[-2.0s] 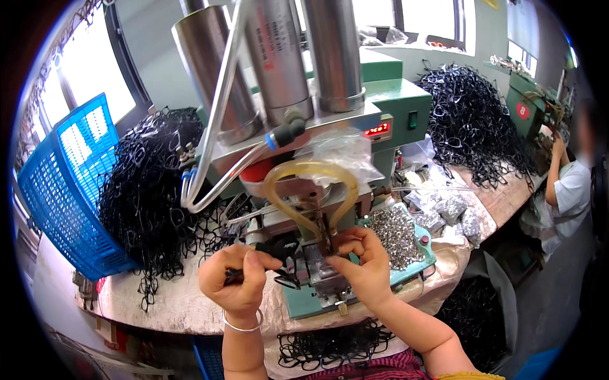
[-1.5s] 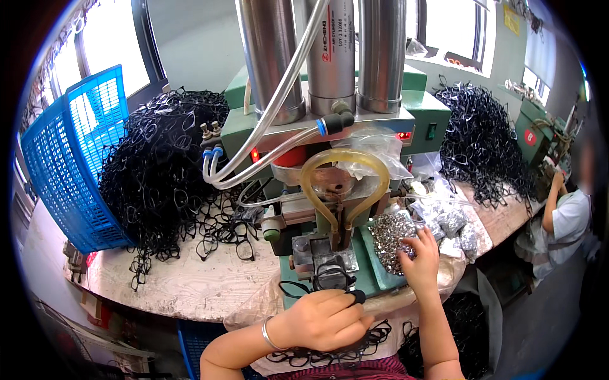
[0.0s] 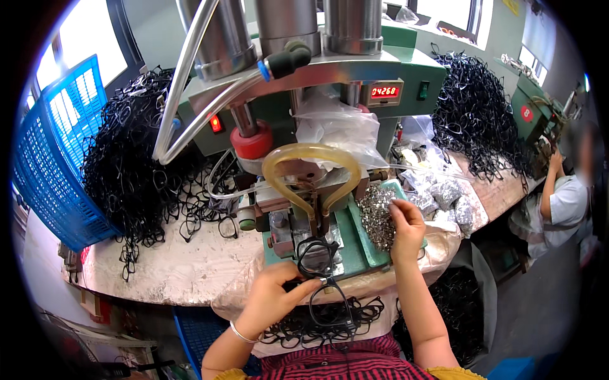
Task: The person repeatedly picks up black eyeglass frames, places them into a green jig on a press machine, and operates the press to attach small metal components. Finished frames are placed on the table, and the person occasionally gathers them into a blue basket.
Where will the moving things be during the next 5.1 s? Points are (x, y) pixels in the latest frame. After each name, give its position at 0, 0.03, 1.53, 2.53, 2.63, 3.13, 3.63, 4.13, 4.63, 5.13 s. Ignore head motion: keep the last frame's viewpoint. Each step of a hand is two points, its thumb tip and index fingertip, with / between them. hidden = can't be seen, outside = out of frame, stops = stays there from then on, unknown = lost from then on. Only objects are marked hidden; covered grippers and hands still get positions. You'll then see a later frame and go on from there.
black eyeglass frame: hidden hidden hidden hidden hidden (207, 250) (324, 282) stops
left hand: (316, 288)/(303, 283) (316, 288)/(304, 283) (318, 287)/(338, 277) (221, 248)/(217, 245) (194, 228)/(191, 230) (212, 242)/(210, 238) (319, 293)/(331, 284) (311, 305)/(315, 296) (214, 227)/(222, 217) (158, 192)/(170, 198)
right hand: (394, 212)/(394, 207) (386, 212)/(385, 207) (412, 194)/(414, 195) (411, 235)/(414, 232) (404, 239)/(406, 236) (325, 231)/(334, 209) (376, 223)/(380, 213) (375, 213)/(378, 208) (375, 209)/(378, 205) (376, 242)/(378, 235)

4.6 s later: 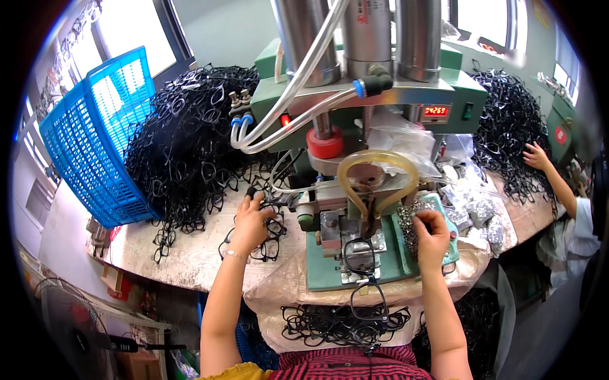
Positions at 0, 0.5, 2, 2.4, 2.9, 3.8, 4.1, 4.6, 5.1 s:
black eyeglass frame: hidden (226, 195) (364, 280) (364, 280) (364, 280) hidden hidden hidden hidden
black eyeglass frame: hidden hidden (388, 308) (384, 305) (290, 287) (364, 279) stops
left hand: (262, 221)/(271, 213) (213, 180)/(223, 188) (343, 303)/(366, 312) (390, 325)/(394, 298) (295, 274)/(311, 278) (376, 268)/(377, 287) (384, 264)/(387, 281) (202, 251)/(194, 246) (226, 241)/(231, 243)
right hand: (418, 221)/(421, 218) (417, 251)/(420, 244) (423, 229)/(424, 225) (424, 215)/(426, 209) (420, 252)/(422, 246) (412, 236)/(414, 223) (418, 236)/(419, 231) (423, 224)/(423, 218) (447, 257)/(449, 252)

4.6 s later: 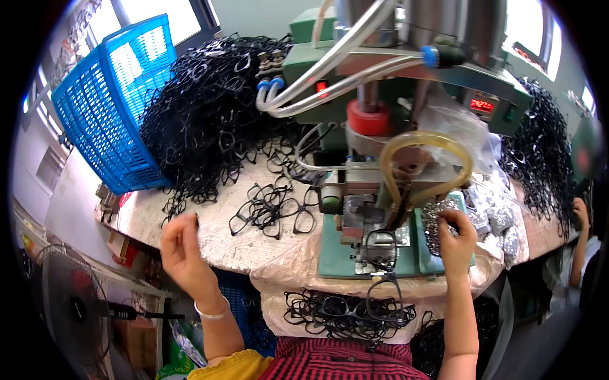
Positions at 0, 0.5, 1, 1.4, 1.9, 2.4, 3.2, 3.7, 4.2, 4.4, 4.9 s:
black eyeglass frame: hidden (253, 221) (297, 237) (370, 293) (379, 269) (378, 274) (378, 274) hidden hidden hidden hidden
black eyeglass frame: hidden hidden hidden hidden hidden hidden (273, 221) (292, 198) (289, 248) (283, 243) (299, 184)
left hand: (206, 227)/(198, 221) (234, 216)/(239, 220) (286, 232)/(297, 238) (378, 334)/(345, 307) (403, 326)/(389, 299) (280, 212)/(284, 201) (280, 211)/(279, 216) (285, 218)/(290, 201) (293, 259)/(296, 242) (291, 256)/(295, 234) (308, 205)/(311, 190)
right hand: (442, 220)/(443, 213) (462, 258)/(464, 253) (396, 226)/(413, 200) (397, 238)/(411, 205) (449, 229)/(451, 224) (443, 218)/(445, 213) (413, 222)/(415, 216) (382, 227)/(401, 199) (384, 228)/(394, 204) (426, 214)/(430, 205) (460, 223)/(459, 218)

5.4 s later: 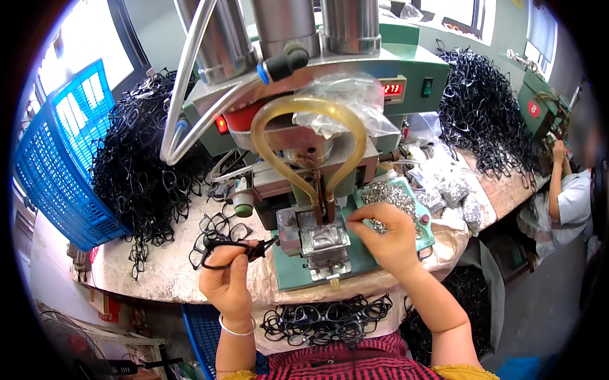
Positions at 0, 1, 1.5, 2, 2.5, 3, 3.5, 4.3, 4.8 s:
black eyeglass frame: (238, 249) (329, 276) (331, 276) (331, 276) (331, 276) (331, 276) hidden hidden hidden
black eyeglass frame: hidden hidden hidden hidden (209, 244) (232, 253) (234, 251) (330, 279) (330, 279)
black eyeglass frame: hidden hidden hidden hidden hidden hidden hidden (192, 248) (204, 247)
left hand: (238, 256)/(241, 248) (333, 291)/(340, 282) (313, 305)/(307, 296) (217, 228)/(207, 226) (216, 233)/(204, 231) (232, 247)/(232, 233) (256, 249)/(261, 251) (284, 308)/(277, 303) (221, 250)/(220, 246)
right hand: (356, 224)/(356, 219) (400, 216)/(405, 197) (368, 250)/(371, 247) (369, 254)/(370, 250) (397, 224)/(399, 220) (333, 230)/(348, 203) (336, 240)/(348, 209) (408, 215)/(410, 211) (399, 217)/(399, 212)

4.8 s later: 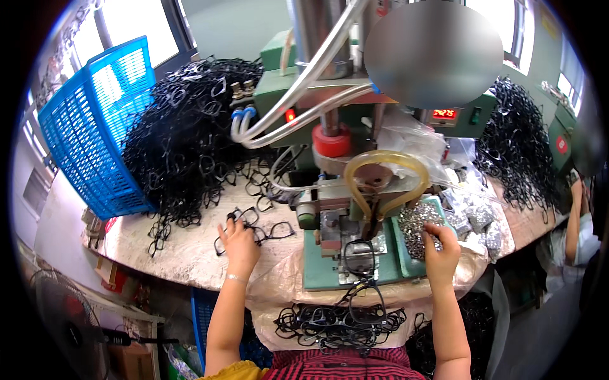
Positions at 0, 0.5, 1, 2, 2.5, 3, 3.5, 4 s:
black eyeglass frame: (233, 236) (270, 240) (322, 285) (365, 282) (365, 282) (365, 282) hidden hidden
black eyeglass frame: hidden hidden hidden (234, 234) (222, 230) (265, 238) (299, 286) (362, 282)
left hand: (249, 242)/(250, 238) (273, 233)/(276, 242) (343, 335)/(301, 315) (203, 222)/(200, 227) (225, 230)/(223, 232) (266, 236)/(268, 233) (307, 296)/(309, 294) (360, 293)/(370, 286)
right hand: (429, 235)/(430, 230) (391, 239)/(394, 228) (372, 239)/(388, 211) (446, 233)/(444, 229) (443, 249)/(445, 243) (379, 235)/(387, 221) (376, 248)/(385, 221) (413, 239)/(415, 235)

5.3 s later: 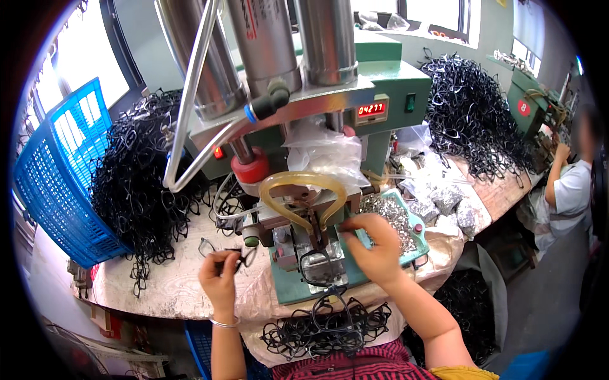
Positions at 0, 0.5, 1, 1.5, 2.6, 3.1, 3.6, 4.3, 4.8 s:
black eyeglass frame: (228, 259) (283, 293) (323, 286) (326, 291) (326, 291) hidden hidden hidden hidden
black eyeglass frame: hidden hidden hidden hidden (234, 259) (257, 293) (310, 292) (334, 288) (334, 288)
black eyeglass frame: (211, 252) (211, 252) (211, 252) (208, 262) (219, 277) (219, 277) (219, 277) (228, 281) hidden
left hand: (229, 257)/(228, 261) (306, 309)/(284, 320) (357, 313)/(342, 313) (206, 254)/(204, 238) (237, 261)/(237, 256) (261, 304)/(255, 290) (312, 296)/(316, 286) (233, 289)/(237, 279) (235, 216)/(234, 221)
right hand: (351, 239)/(351, 229) (322, 250)/(329, 219) (384, 233)/(387, 226) (402, 231)/(400, 228) (331, 245)/(337, 224) (321, 247)/(329, 217) (357, 246)/(364, 213) (401, 237)/(401, 231) (399, 227)/(397, 223)

